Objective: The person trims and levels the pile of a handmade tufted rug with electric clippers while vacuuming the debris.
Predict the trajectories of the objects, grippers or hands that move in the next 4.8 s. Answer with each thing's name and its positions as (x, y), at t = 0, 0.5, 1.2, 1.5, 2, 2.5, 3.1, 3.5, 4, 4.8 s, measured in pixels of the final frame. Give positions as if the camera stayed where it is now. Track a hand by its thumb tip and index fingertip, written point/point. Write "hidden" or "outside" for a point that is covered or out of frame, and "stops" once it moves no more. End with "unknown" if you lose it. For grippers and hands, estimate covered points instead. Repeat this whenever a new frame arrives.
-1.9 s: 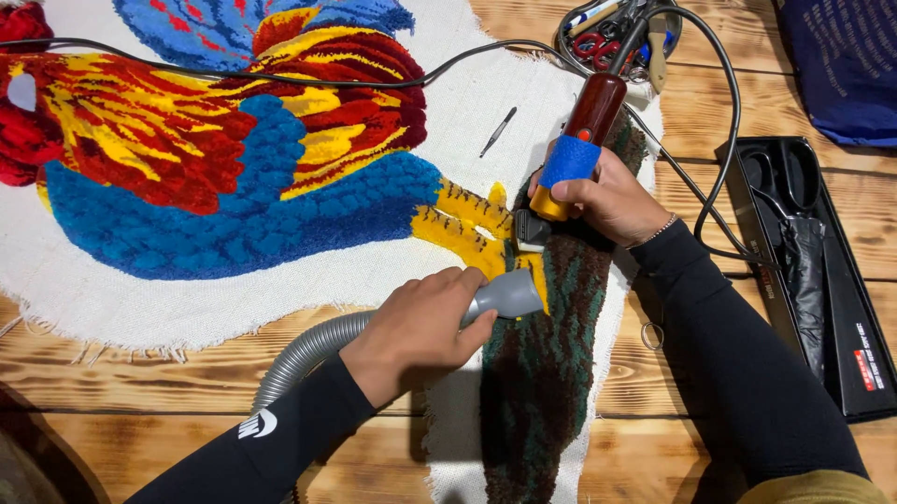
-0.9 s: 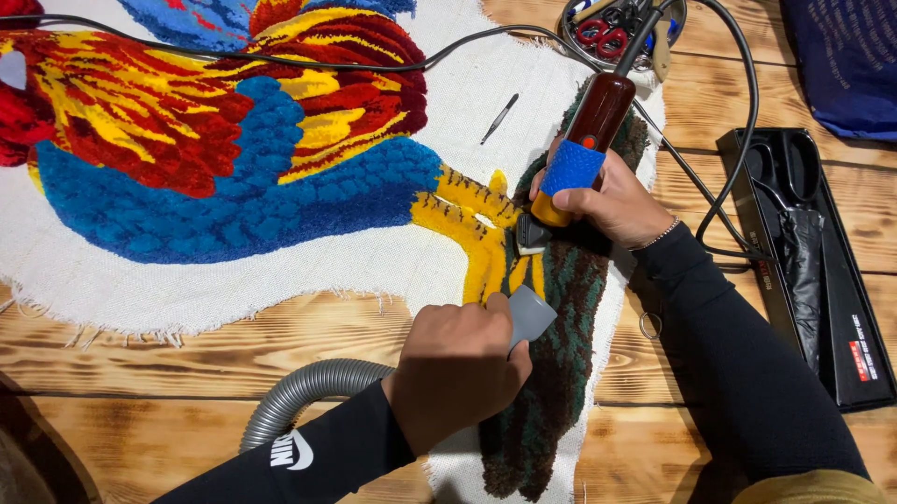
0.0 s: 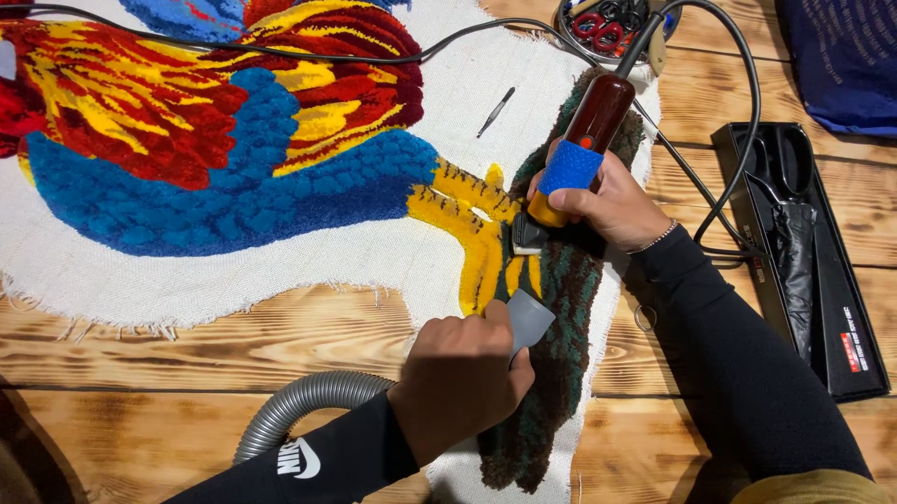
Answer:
maroon electric clippers with blue grip: (575, 161) (576, 156) (573, 171) (574, 171) (579, 166) (581, 174) (586, 166) (584, 169) (581, 175) (581, 181)
right hand: (552, 198)/(550, 154) (551, 190)/(552, 150) (551, 205)/(548, 171) (551, 207)/(549, 163) (558, 202)/(555, 165) (565, 211)/(554, 176) (570, 203)/(563, 173) (570, 205)/(561, 169) (568, 211)/(561, 179) (567, 216)/(561, 179)

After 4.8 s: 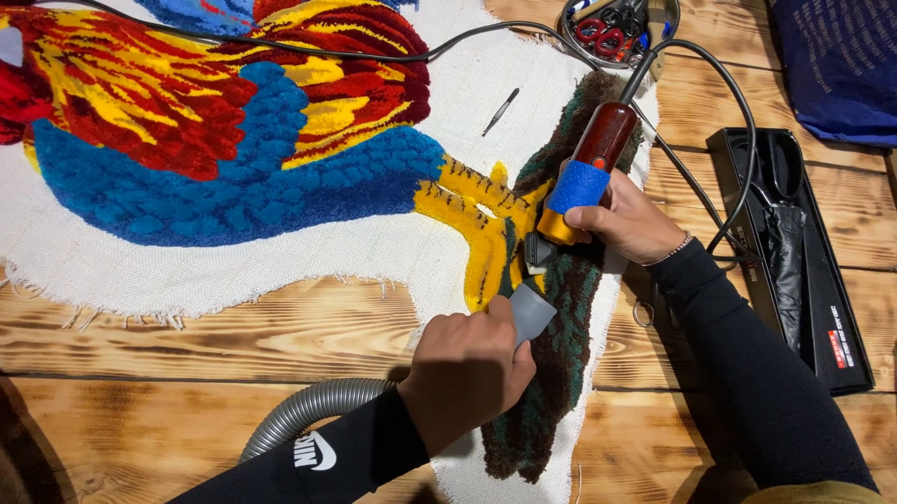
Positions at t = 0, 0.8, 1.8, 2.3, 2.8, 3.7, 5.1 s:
maroon electric clippers with blue grip: (583, 181) (579, 185) (587, 184) (598, 186) (596, 192) (588, 196) (593, 202)
right hand: (569, 214)/(562, 178) (566, 216)/(561, 180) (573, 216)/(570, 172) (580, 217)/(578, 171) (579, 225)/(573, 183) (577, 226)/(568, 185) (587, 231)/(571, 193)

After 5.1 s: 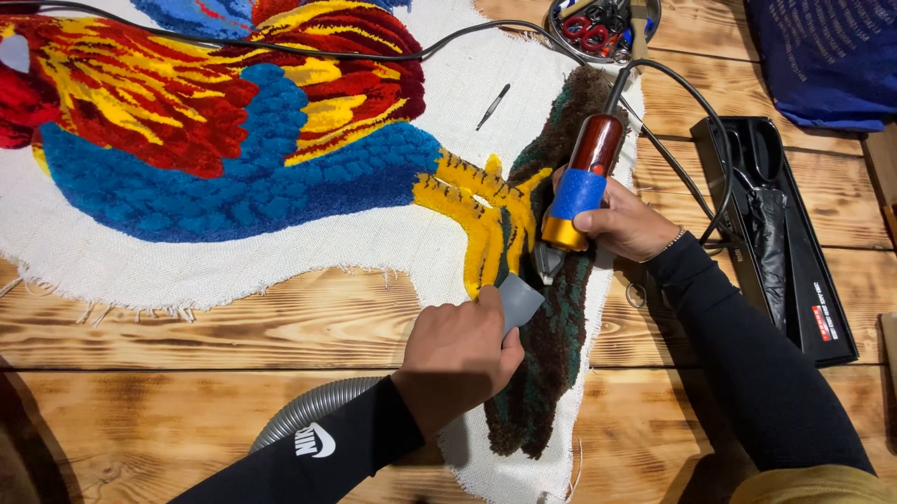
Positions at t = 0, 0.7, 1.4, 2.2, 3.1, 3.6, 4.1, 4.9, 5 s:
maroon electric clippers with blue grip: (582, 190) (614, 135) (620, 140) (578, 118) (550, 144) (546, 146) (548, 149) (554, 155) (558, 144)
grey vacuum hose with nozzle: (516, 302) (540, 282) (523, 228) (552, 321) (525, 287) (522, 278) (520, 270) stops
left hand: (515, 336)/(485, 327) (537, 308)/(511, 290) (521, 251)/(496, 235) (549, 353)/(522, 324) (524, 316)/(493, 298) (520, 305)/(489, 290) (520, 297)/(487, 283) (515, 291)/(485, 274) (514, 290)/(485, 272)
right hand: (576, 218)/(560, 183) (620, 122)/(602, 135) (625, 118)/(600, 134) (567, 163)/(561, 106) (547, 192)/(528, 134) (543, 195)/(525, 128) (543, 196)/(527, 131) (549, 204)/(530, 134) (549, 192)/(537, 126)

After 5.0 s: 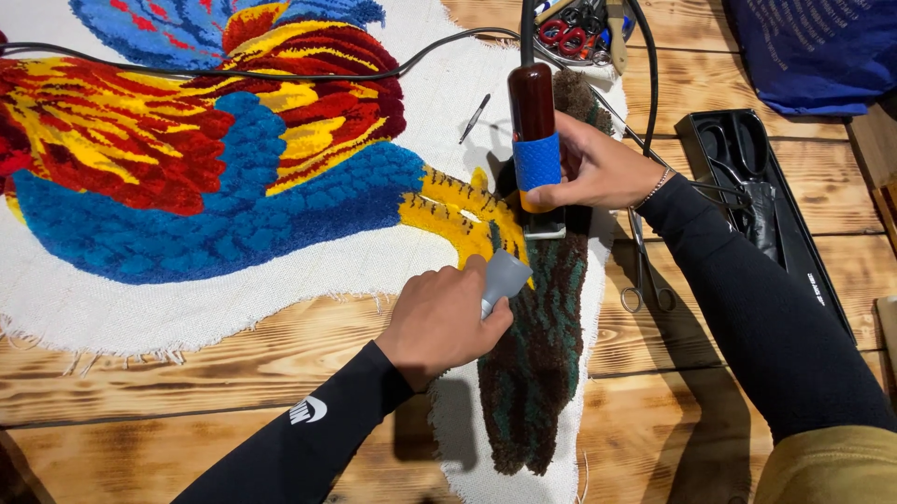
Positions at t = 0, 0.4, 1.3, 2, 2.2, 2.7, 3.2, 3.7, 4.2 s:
maroon electric clippers with blue grip: (537, 153) (531, 167) (538, 171) (540, 187) (606, 171) (654, 242) (637, 260) (630, 262) (647, 277)
grey vacuum hose with nozzle: (503, 279) (502, 278) (503, 288) (502, 287) (501, 287) (503, 299) stops
left hand: (503, 304)/(473, 286) (501, 303)/(471, 288) (500, 314)/(473, 299) (497, 313)/(471, 296) (496, 313)/(469, 295) (492, 326)/(475, 301) stops
right hand: (532, 201)/(516, 135) (531, 216)/(507, 148) (537, 222)/(514, 149) (539, 236)/(516, 169) (583, 219)/(591, 162) (614, 258)/(647, 226) (591, 275)/(628, 240) (583, 278)/(619, 240) (595, 290)/(642, 254)

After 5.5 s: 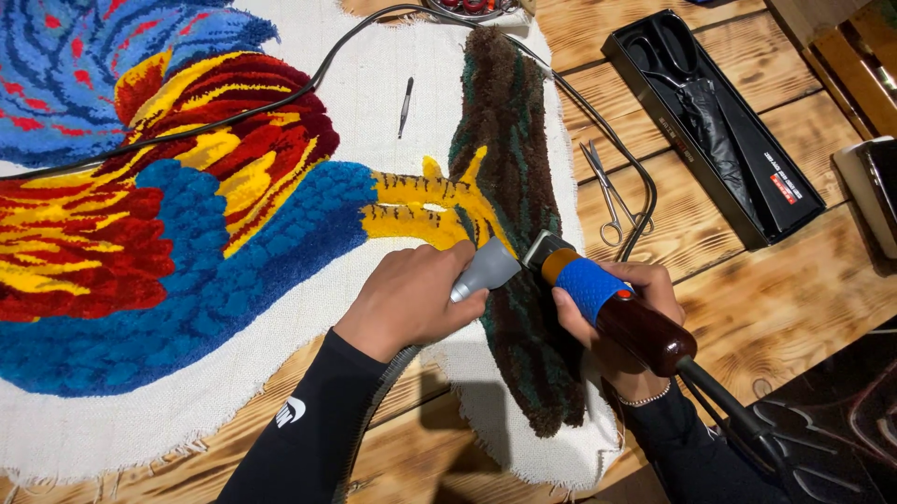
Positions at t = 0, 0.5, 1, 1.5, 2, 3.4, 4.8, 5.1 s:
maroon electric clippers with blue grip: (604, 300) (595, 294) (591, 293) (590, 289) (601, 294) (595, 283) (591, 278) (588, 270)
left hand: (482, 296)/(458, 275) (479, 297)/(455, 274) (477, 296)/(455, 273) (476, 295)/(455, 273) (475, 289)/(453, 268) (472, 289)/(452, 267) stops
right hand: (558, 296)/(615, 270) (548, 290)/(606, 268) (544, 290)/(600, 269) (543, 284)/(598, 264) (553, 287)/(608, 269) (547, 274)/(603, 259) (546, 266)/(601, 256) (543, 257)/(596, 250)

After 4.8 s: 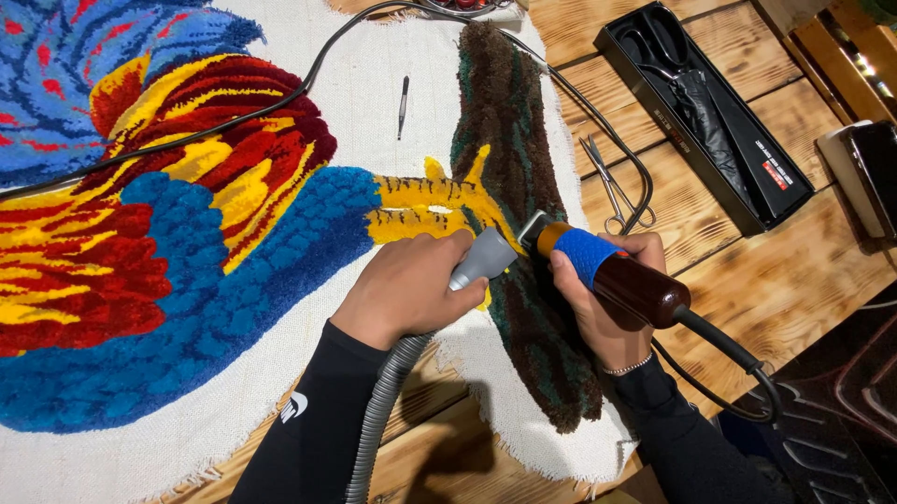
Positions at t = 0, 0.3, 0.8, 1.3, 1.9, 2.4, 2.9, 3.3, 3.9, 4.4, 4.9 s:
maroon electric clippers with blue grip: (600, 269) (597, 261) (638, 247) (622, 299) (606, 289) (610, 294) (607, 286) (602, 283) (611, 287) (616, 288) (610, 280)
right hand: (555, 259)/(608, 246) (552, 251)/(604, 241) (604, 239)/(639, 210) (576, 302)/(616, 263) (558, 291)/(604, 252) (564, 295)/(606, 254) (561, 287)/(605, 250) (555, 283)/(602, 246) (565, 286)/(610, 252) (570, 288)/(615, 253) (564, 279)/(609, 245)

